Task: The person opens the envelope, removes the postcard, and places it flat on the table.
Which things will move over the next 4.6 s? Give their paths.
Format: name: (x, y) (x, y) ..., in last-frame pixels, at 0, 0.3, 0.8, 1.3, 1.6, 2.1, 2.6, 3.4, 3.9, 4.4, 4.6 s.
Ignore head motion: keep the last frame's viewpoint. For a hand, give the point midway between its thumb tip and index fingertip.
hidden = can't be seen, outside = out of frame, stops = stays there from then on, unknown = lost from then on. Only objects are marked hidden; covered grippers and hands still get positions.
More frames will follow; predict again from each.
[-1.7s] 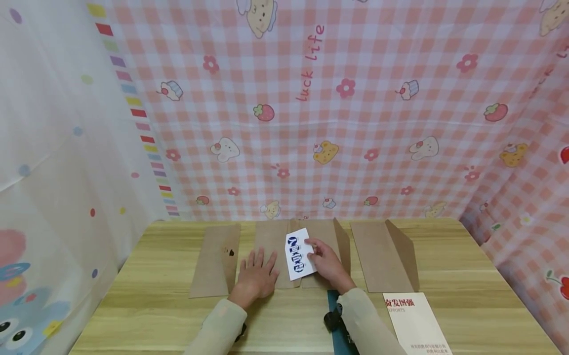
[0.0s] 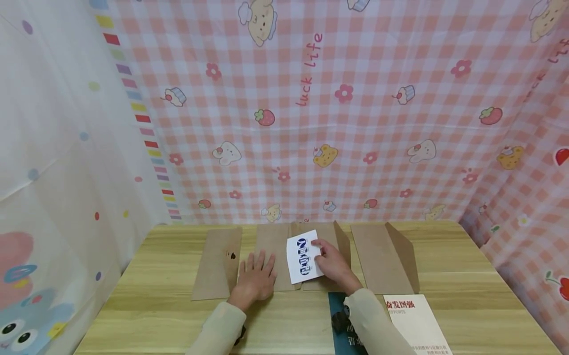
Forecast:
white postcard with blue lettering: (305, 256) (307, 257) (308, 256) (309, 256) (310, 256) (310, 257) (308, 260) (306, 270) (304, 278) (305, 287) (305, 289)
right hand: (311, 246) (312, 247) (314, 245) (315, 244) (315, 244) (315, 246) (315, 248) (313, 257) (311, 264) (311, 272) (311, 275)

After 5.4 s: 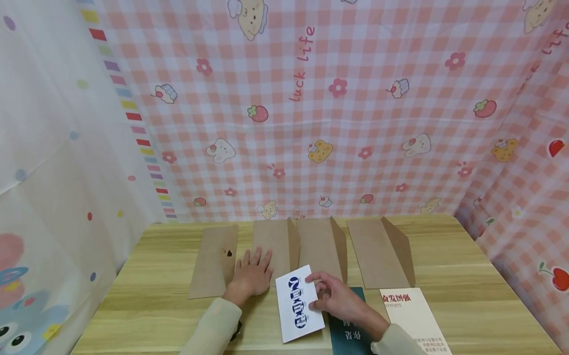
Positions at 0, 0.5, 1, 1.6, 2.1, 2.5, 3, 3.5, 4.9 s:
white postcard with blue lettering: (299, 303) (296, 307) (296, 311) (295, 314) (295, 315) (295, 317) stops
right hand: (304, 288) (304, 294) (305, 297) (305, 301) (304, 303) (305, 305) (304, 305) (304, 305) (302, 298)

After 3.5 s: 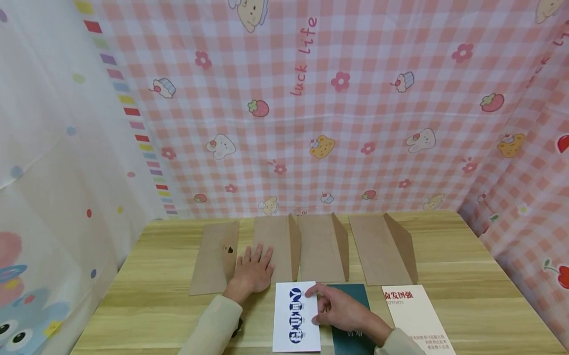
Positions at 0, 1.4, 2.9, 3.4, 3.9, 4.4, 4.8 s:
right hand: (305, 303) (303, 295) (277, 281) (269, 278) (256, 272) (248, 267) (240, 266)

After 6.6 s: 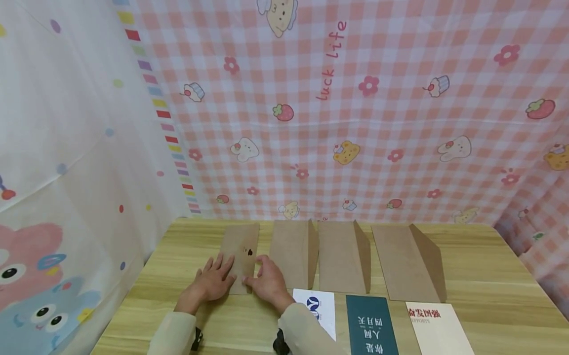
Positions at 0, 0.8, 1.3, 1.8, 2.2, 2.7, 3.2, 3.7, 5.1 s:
right hand: (250, 266) (253, 264) (253, 260) (254, 261) (257, 261) stops

